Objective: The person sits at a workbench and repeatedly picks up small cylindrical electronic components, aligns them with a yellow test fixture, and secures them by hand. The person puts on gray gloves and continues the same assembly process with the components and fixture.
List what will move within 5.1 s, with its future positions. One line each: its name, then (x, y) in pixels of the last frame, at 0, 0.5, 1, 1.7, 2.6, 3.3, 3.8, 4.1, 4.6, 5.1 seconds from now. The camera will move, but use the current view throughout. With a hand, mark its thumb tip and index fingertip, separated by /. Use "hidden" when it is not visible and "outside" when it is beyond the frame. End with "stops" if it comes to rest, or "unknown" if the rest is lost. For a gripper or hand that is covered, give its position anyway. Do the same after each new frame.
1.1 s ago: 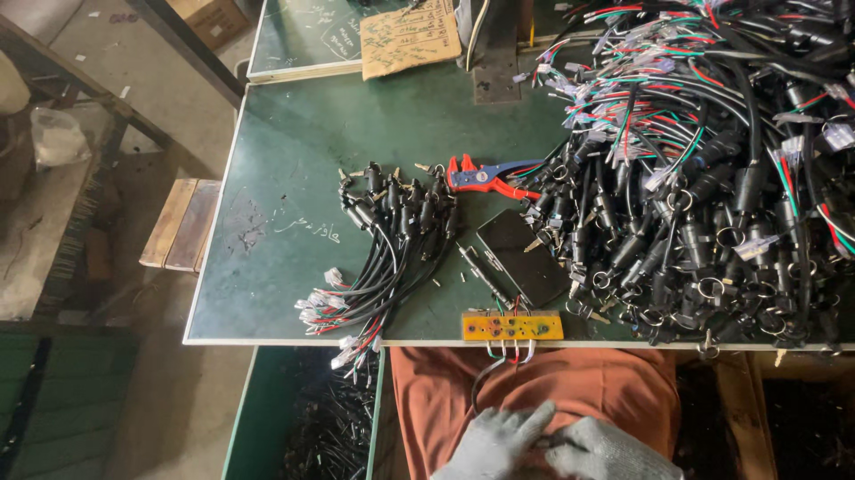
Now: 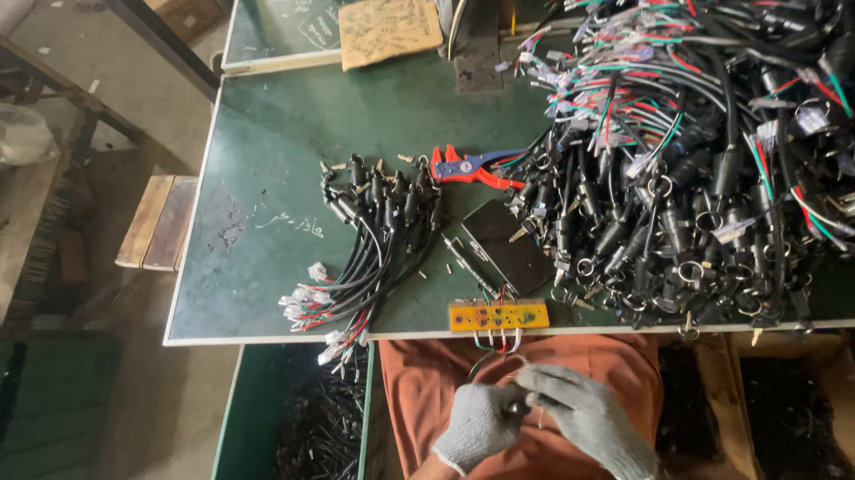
black key switch with cable: (514, 404) (501, 395) (505, 400) (504, 408) (382, 255) hidden hidden hidden hidden hidden
black key switch with cable and white connectors: hidden hidden hidden hidden (561, 222) (506, 373) (512, 368) (507, 365) (508, 364) (497, 363)
left hand: (520, 406)/(520, 404) (510, 397)/(519, 387) (505, 403)/(510, 396) (507, 404)/(497, 400) (392, 273)/(370, 245) (515, 375)/(512, 361) (505, 364)/(502, 363) (506, 356)/(502, 361) (505, 354)/(501, 357) (491, 352)/(487, 360)
right hand: (530, 409)/(526, 385) (540, 391)/(544, 395) (537, 409)/(538, 397) (522, 409)/(524, 404) (547, 238)/(547, 225) (535, 375)/(527, 356) (529, 368)/(525, 361) (521, 367)/(519, 367) (521, 355)/(517, 359) (506, 366)/(507, 358)

